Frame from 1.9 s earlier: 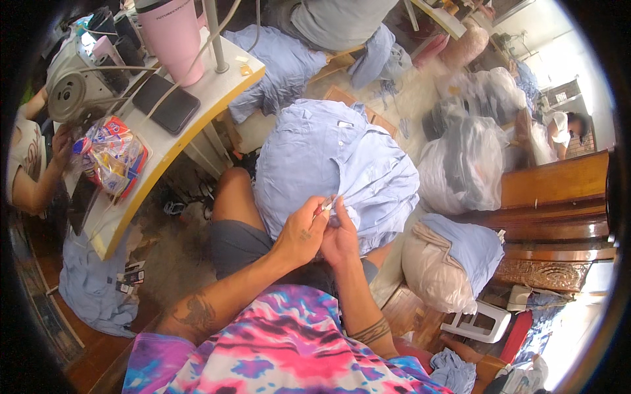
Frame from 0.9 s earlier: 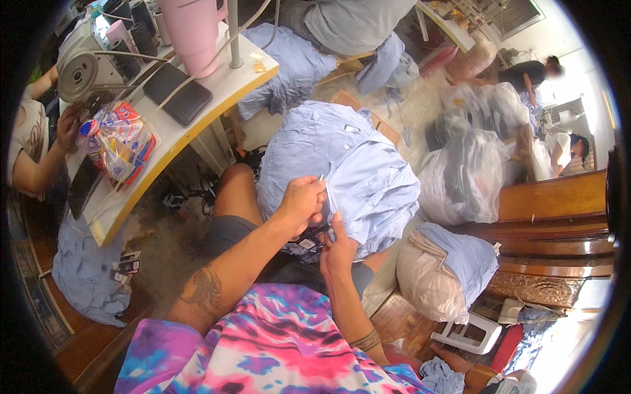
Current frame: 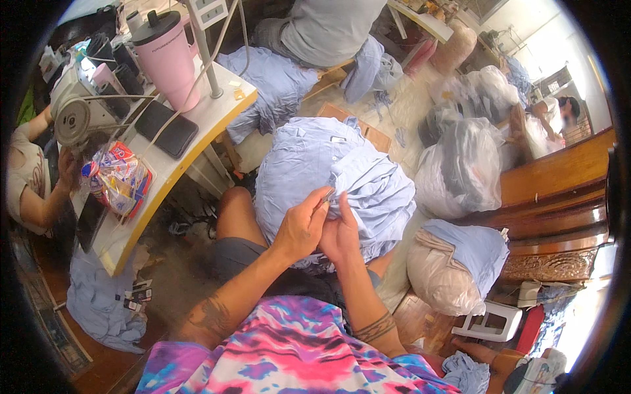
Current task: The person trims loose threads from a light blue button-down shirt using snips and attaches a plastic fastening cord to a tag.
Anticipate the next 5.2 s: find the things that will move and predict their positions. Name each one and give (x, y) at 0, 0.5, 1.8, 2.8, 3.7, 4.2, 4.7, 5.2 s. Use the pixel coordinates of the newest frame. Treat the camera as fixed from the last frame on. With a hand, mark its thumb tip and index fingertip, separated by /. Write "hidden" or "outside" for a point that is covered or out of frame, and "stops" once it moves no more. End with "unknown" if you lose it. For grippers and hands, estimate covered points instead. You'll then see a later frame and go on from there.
red-handled thread snips: (323, 201) (314, 200) (312, 194) (316, 191) (309, 187) (298, 163) (315, 201) (315, 197)
left hand: (323, 205)/(327, 192) (319, 205)/(320, 197) (316, 198)/(317, 191) (319, 196)/(317, 190) (314, 189)/(320, 190) (303, 171)/(306, 175) (318, 206)/(321, 196) (320, 202)/(322, 188)
right hand: (343, 196)/(324, 194) (333, 193)/(317, 195) (332, 196)/(320, 193) (334, 186)/(321, 187) (326, 197)/(318, 197) (335, 210)/(332, 210) (334, 201)/(324, 198) (331, 201)/(323, 200)

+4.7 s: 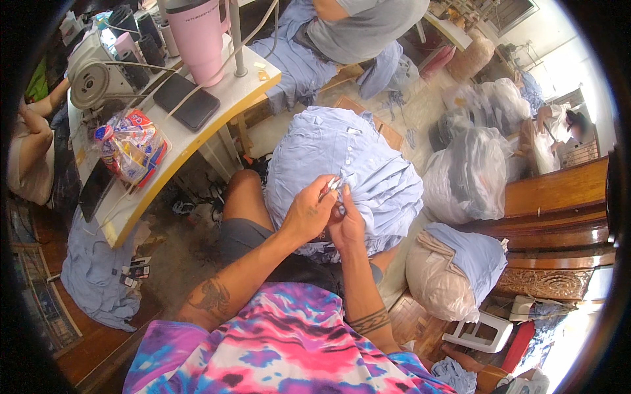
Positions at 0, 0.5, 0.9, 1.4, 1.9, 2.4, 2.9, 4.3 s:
red-handled thread snips: (329, 187) (329, 184) (332, 179) (306, 158) (281, 194) (308, 189) (330, 185) (276, 205)
navy hang tag: (332, 213) (332, 213) (332, 213) (332, 213) (391, 209) (421, 213) hidden hidden
left hand: (333, 192)/(336, 183) (335, 188)/(337, 175) (340, 184)/(344, 177) (305, 162)/(301, 168) (294, 203)/(284, 191) (362, 201)/(358, 197) (343, 191)/(335, 184) (297, 210)/(292, 205)
right hand: (347, 190)/(337, 186) (344, 190)/(336, 188) (344, 193)/(336, 191) (385, 197)/(364, 189) (406, 174)/(392, 177) (418, 172)/(405, 170) (375, 210)/(386, 206) (343, 225)/(349, 220)

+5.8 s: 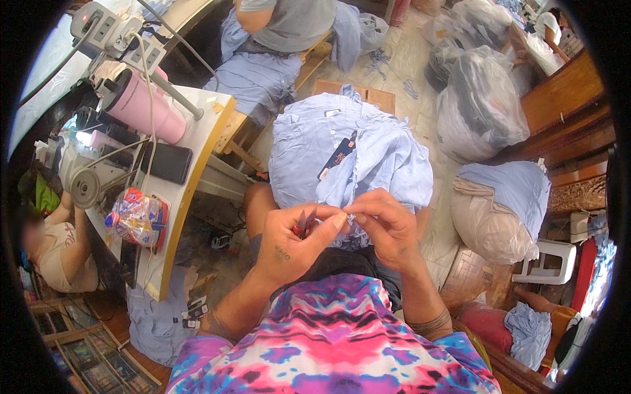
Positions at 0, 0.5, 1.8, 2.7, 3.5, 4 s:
right hand: (356, 219)/(350, 209) (356, 215)/(351, 207) (359, 219)/(350, 224) (358, 215)/(347, 224) (359, 214)/(348, 225) (356, 218)/(353, 231)

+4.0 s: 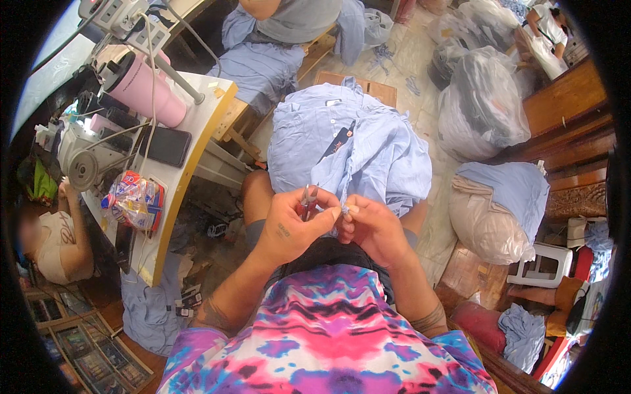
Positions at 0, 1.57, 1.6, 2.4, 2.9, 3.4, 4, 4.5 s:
red-handled thread snips: (308, 204) (304, 189) (303, 188) (311, 206) (300, 198) (319, 204) (304, 201) (305, 221)
left hand: (336, 210)/(335, 209) (331, 196)/(335, 199) (330, 196)/(334, 199) (327, 214)/(334, 205) (328, 199)/(334, 185) (337, 208)/(336, 204) (316, 207)/(321, 206) (326, 220)/(327, 220)
right hand: (353, 205)/(350, 218) (357, 200)/(350, 197) (357, 200)/(350, 197) (365, 190)/(351, 189) (352, 201)/(347, 195) (353, 215)/(351, 198) (348, 219)/(350, 210) (353, 209)/(351, 201)

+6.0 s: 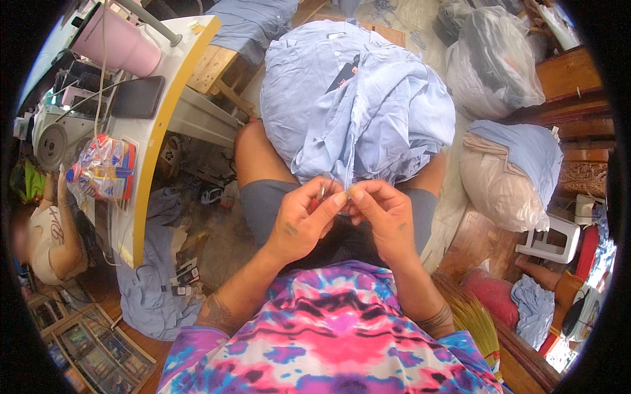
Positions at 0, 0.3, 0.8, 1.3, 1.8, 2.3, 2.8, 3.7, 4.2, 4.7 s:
light blue button-down shirt: (375, 113) (378, 115) (376, 116) (377, 115) (375, 113) (376, 113) (376, 109) (365, 108) (373, 98) (375, 86)
red-handled thread snips: (321, 193) (320, 189) (318, 193) (316, 187) (315, 184) (315, 185) (315, 178) (306, 200) (310, 155) (327, 140)
left hand: (340, 196)/(341, 200) (334, 191)/(341, 199) (341, 194)/(342, 202) (330, 194)/(330, 201) (329, 189)/(332, 199) (337, 191)/(343, 201) (331, 185)/(331, 197) (321, 207)/(318, 187) (328, 161)/(332, 174) (338, 146)/(344, 169)
right hand: (356, 192)/(351, 193) (361, 191)/(349, 195) (357, 193)/(348, 197) (355, 190)/(344, 201) (352, 192)/(342, 205) (351, 197)/(350, 199) (358, 185)/(350, 198) (336, 173)/(329, 178) (348, 179)/(354, 158) (360, 168)/(364, 152)

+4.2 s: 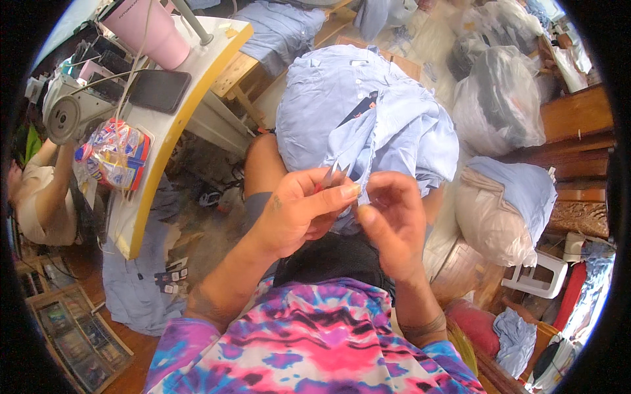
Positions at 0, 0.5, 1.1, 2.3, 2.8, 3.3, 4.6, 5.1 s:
light blue button-down shirt: (394, 136) (398, 125) (386, 120) (393, 121) (391, 134) (382, 126) (375, 127) (371, 125)
red-handled thread snips: (330, 179) (349, 168) (319, 151) (318, 176) (306, 194) (328, 203) (322, 205) (309, 208)
left hand: (346, 187)/(347, 199) (358, 175)/(360, 197) (344, 153)/(341, 149) (355, 176)/(352, 169) (343, 200)/(342, 190) (333, 210)/(340, 193) (330, 214)/(332, 195) (322, 211)/(324, 197)
right hand: (362, 206)/(369, 187) (374, 197)/(380, 184) (360, 155)/(352, 154) (387, 174)/(373, 179) (367, 198)/(352, 200) (359, 179)/(350, 182) (351, 184)/(343, 188) (337, 185)/(337, 184)

